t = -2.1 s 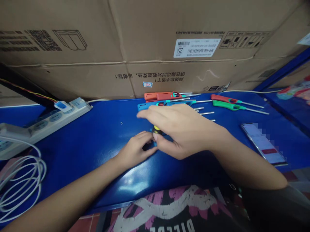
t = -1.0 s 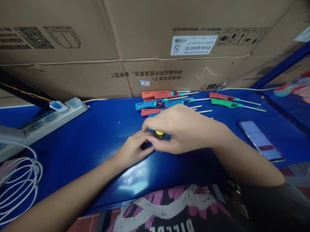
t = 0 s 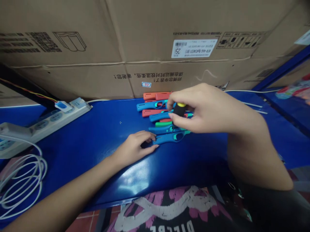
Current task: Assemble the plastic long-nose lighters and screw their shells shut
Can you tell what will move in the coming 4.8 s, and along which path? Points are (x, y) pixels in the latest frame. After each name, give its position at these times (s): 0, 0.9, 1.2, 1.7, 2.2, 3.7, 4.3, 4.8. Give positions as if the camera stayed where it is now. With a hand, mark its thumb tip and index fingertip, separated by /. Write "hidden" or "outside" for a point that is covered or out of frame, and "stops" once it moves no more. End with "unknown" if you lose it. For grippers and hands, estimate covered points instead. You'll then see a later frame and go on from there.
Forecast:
black and yellow screwdriver: (179, 112) (189, 113) (188, 114) (185, 106) (184, 111) (160, 124) (160, 121) (155, 123)
blue long-nose lighter: (172, 137) (169, 150) stops
blue long-nose lighter: (167, 130) (167, 130) (167, 130) (167, 130) (172, 134) (159, 139) (159, 139) (156, 141)
left hand: (157, 146)/(156, 143) (139, 121)/(137, 123) (119, 118)/(117, 121) (146, 130)/(148, 127) (153, 141)/(156, 134) (158, 154)/(160, 133) stops
right hand: (174, 116)/(176, 116) (183, 119)/(194, 120) (182, 119)/(193, 121) (180, 112)/(187, 113) (179, 115)/(187, 116) (154, 125)/(162, 128) (154, 123)/(158, 124) (148, 123)/(154, 123)

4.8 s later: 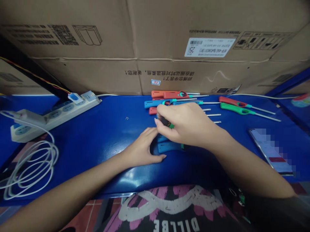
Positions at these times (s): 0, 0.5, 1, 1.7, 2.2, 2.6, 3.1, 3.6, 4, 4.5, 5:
black and yellow screwdriver: (165, 121) (166, 121) (159, 126) (162, 122) (164, 118) (162, 119) (164, 122) (163, 119) stops
left hand: (163, 154)/(168, 131) (160, 144)/(164, 135) (159, 142)/(162, 138) (160, 142)/(162, 136) (160, 142)/(163, 135) (160, 142)/(163, 135) (161, 143)/(162, 137) (161, 143)/(163, 137) (161, 143)/(163, 136) stops
right hand: (158, 120)/(163, 121) (149, 118)/(163, 117) (151, 127)/(156, 125) (157, 122)/(158, 118) (160, 116)/(161, 113) (159, 120)/(156, 113) (160, 125)/(154, 115) (159, 122)/(156, 112) (160, 122)/(155, 111) (161, 120)/(159, 114) (161, 121)/(155, 110)

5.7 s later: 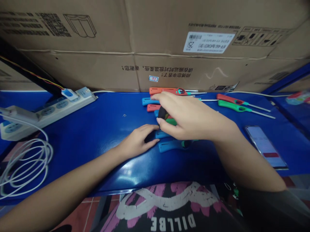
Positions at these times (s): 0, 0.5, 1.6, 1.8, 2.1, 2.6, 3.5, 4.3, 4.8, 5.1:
black and yellow screwdriver: (162, 114) (165, 115) (163, 117) (165, 117) (162, 117) (170, 116) (186, 134) stops
blue long-nose lighter: (163, 135) (164, 134) (162, 135) (163, 135) (160, 135) (166, 134) (174, 133) stops
green long-nose lighter: (171, 121) (171, 121) (171, 121) (171, 121) (171, 121) (171, 121) (181, 122) stops
left hand: (159, 140)/(161, 131) (159, 140)/(161, 131) (159, 140)/(161, 133) (159, 140)/(161, 134) (159, 140)/(159, 135) (160, 140)/(158, 135) (160, 136)/(158, 135) (162, 133)/(157, 134) stops
right hand: (160, 117)/(158, 110) (159, 118)/(162, 113) (161, 120)/(158, 114) (159, 119)/(160, 116) (160, 121)/(157, 114) (167, 118)/(161, 113) (184, 143)/(184, 138) (187, 144)/(185, 140) stops

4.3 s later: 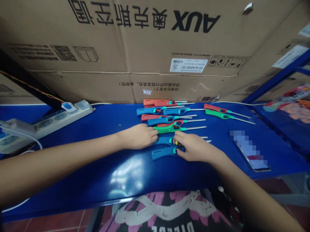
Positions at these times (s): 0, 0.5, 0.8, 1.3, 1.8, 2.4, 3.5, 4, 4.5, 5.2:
black and yellow screwdriver: (177, 142) (177, 143) (177, 142) (177, 143) (177, 143) (178, 145) (222, 109) (223, 110) (222, 103) (178, 129)
blue long-nose lighter: (170, 151) (170, 152) (170, 152) (170, 152) (171, 152) (171, 153) (214, 110) (216, 111) (215, 108) (217, 110)
blue long-nose lighter: (168, 140) (167, 140) (167, 140) (167, 140) (167, 140) (168, 141) (210, 106) stops
green long-nose lighter: (171, 130) (171, 129) (171, 129) (171, 129) (171, 129) (171, 130) (171, 129) (168, 135) (168, 135) (166, 140)
red long-nose lighter: (173, 124) (173, 124) (173, 124) (173, 124) (173, 124) (173, 124) (173, 124) (173, 124) (173, 124) (168, 131)
left hand: (155, 141)/(151, 141) (154, 141)/(151, 140) (154, 140)/(150, 141) (154, 139)/(150, 140) (153, 134)/(146, 136) (121, 120)/(117, 125) (156, 133)/(159, 129) (154, 141)/(158, 136) (153, 140)/(157, 134) (150, 127)/(155, 121)
right hand: (178, 150)/(177, 146) (178, 150)/(177, 146) (178, 150)/(177, 147) (178, 150)/(178, 147) (178, 150)/(177, 147) (178, 149)/(177, 148) (214, 111)/(217, 107) (216, 109)/(218, 105) (213, 103)/(216, 98) (173, 132)/(174, 135)

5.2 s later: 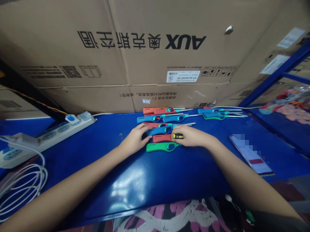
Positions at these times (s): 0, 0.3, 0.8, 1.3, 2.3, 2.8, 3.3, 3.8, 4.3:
black and yellow screwdriver: (178, 136) (176, 127) (153, 133) (152, 135) (149, 138) (147, 137) (149, 141) stops
green long-nose lighter: (166, 147) (167, 150) (161, 151) (159, 152) (154, 154) (152, 154) (158, 153) (155, 154) (153, 154)
blue long-nose lighter: (163, 131) (146, 135) (146, 135) (146, 135) (146, 135) (146, 135) (146, 135) (146, 135) hidden
left hand: (151, 135)/(155, 129) (151, 147)/(152, 139) (152, 157)/(154, 150) (152, 157)/(155, 149) (153, 157)/(155, 151) (153, 157)/(155, 151) (154, 158)/(156, 150) (153, 158)/(154, 153) (152, 157)/(153, 154)
right hand: (173, 139)/(175, 142) (166, 130)/(167, 131) (145, 132)/(144, 132) (144, 134)/(144, 136) (145, 139)/(144, 136) (145, 140)/(141, 133) (146, 136)/(141, 129) (148, 140)/(145, 137) (147, 142)/(144, 138)

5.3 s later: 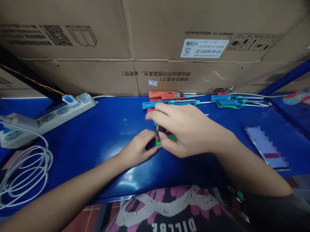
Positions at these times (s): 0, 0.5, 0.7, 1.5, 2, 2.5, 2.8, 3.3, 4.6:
black and yellow screwdriver: (159, 130) (160, 127) (160, 127) (162, 133) (161, 131) (163, 131) (166, 132) (183, 121) (175, 109)
green long-nose lighter: (165, 139) (164, 140) (164, 139) (169, 139) (168, 137) (169, 137) (171, 138) (175, 139) (178, 141)
red long-nose lighter: hidden hidden hidden hidden hidden hidden (161, 129) (161, 129) (179, 130)
left hand: (160, 146)/(159, 143) (161, 146)/(160, 142) (161, 146)/(160, 142) (160, 145)/(159, 143) (160, 146)/(160, 143) (160, 145)/(159, 143) (160, 145)/(159, 143) (161, 145)/(161, 142) (164, 138)/(157, 139)
right hand: (158, 132)/(157, 127) (156, 130)/(155, 124) (157, 130)/(157, 125) (159, 136)/(157, 130) (158, 135)/(156, 127) (160, 134)/(156, 125) (163, 134)/(157, 128) (177, 120)/(183, 123) (167, 109)/(170, 110)

